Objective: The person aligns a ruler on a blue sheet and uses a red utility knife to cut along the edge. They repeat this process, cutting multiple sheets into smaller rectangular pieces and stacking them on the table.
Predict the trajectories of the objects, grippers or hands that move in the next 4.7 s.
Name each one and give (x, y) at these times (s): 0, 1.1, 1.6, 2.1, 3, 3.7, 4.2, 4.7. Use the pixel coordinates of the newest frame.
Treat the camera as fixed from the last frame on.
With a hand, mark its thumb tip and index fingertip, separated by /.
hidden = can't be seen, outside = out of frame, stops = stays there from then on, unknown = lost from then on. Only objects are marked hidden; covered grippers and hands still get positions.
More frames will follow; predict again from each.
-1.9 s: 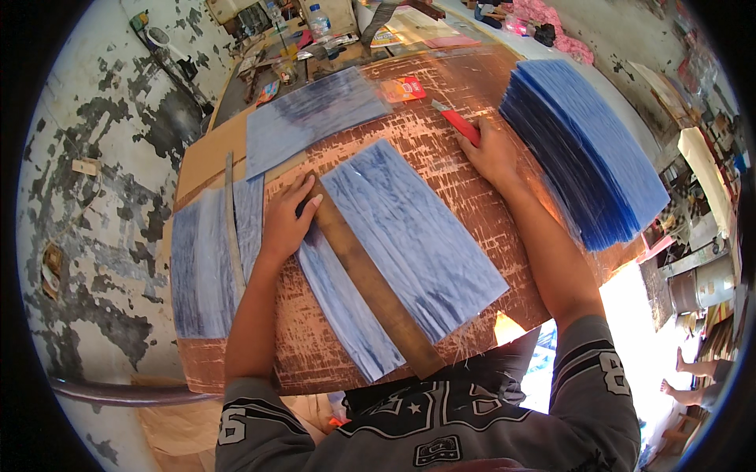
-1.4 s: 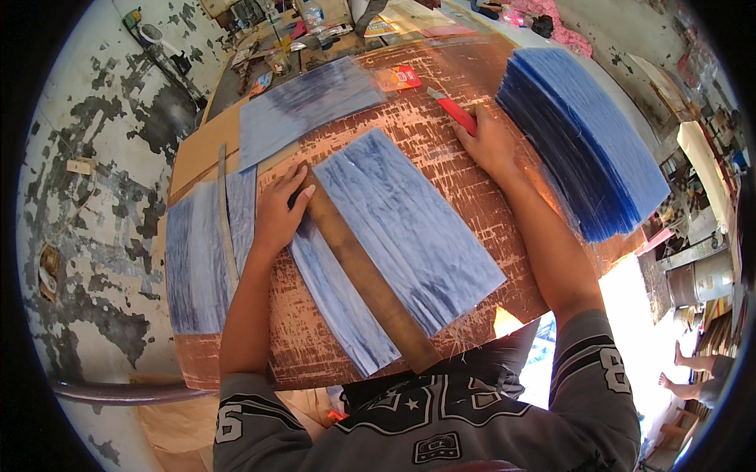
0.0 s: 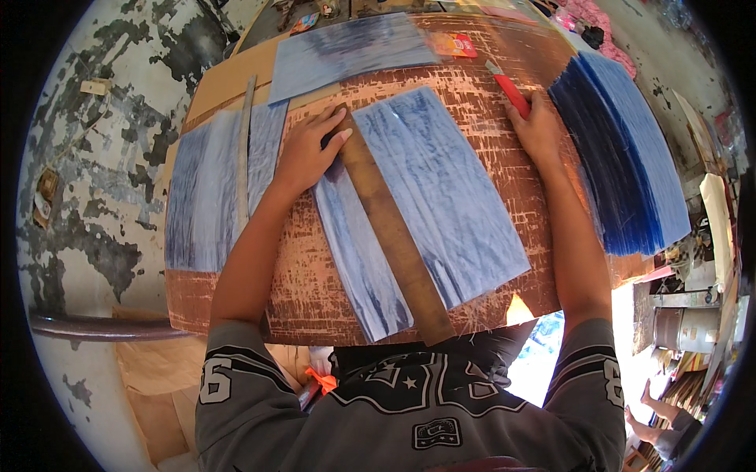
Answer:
red utility knife: (509, 90) (529, 92) (590, 174) (495, 300) (495, 289) (484, 289) stops
wide brown ruler: (389, 224) (393, 226) (400, 232) (396, 242) (399, 248) (398, 245) (398, 244) (391, 229)
right hand: (508, 105)/(524, 100) (517, 95)/(534, 93) (559, 200)/(560, 210) (457, 326)/(473, 310) stops

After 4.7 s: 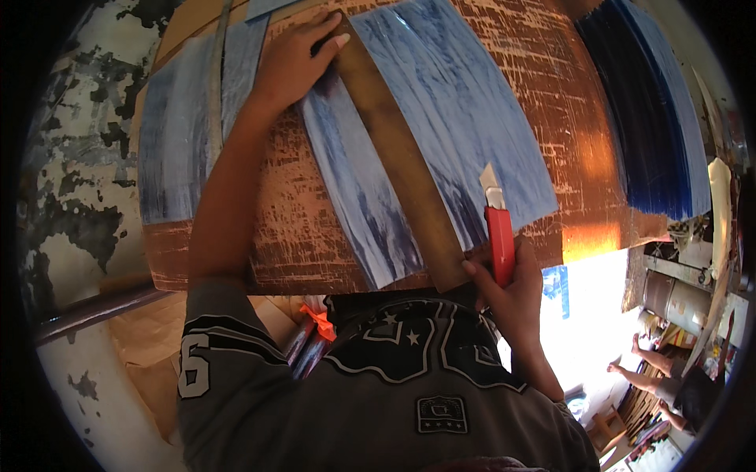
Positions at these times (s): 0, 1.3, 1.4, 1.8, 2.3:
red utility knife: (499, 230) (479, 225) (477, 224) (476, 221) (484, 221)
left hand: (342, 39)/(337, 13) (337, 40)/(333, 24) (338, 40)/(332, 27) (371, 95)/(341, 41) (388, 160)/(363, 66)

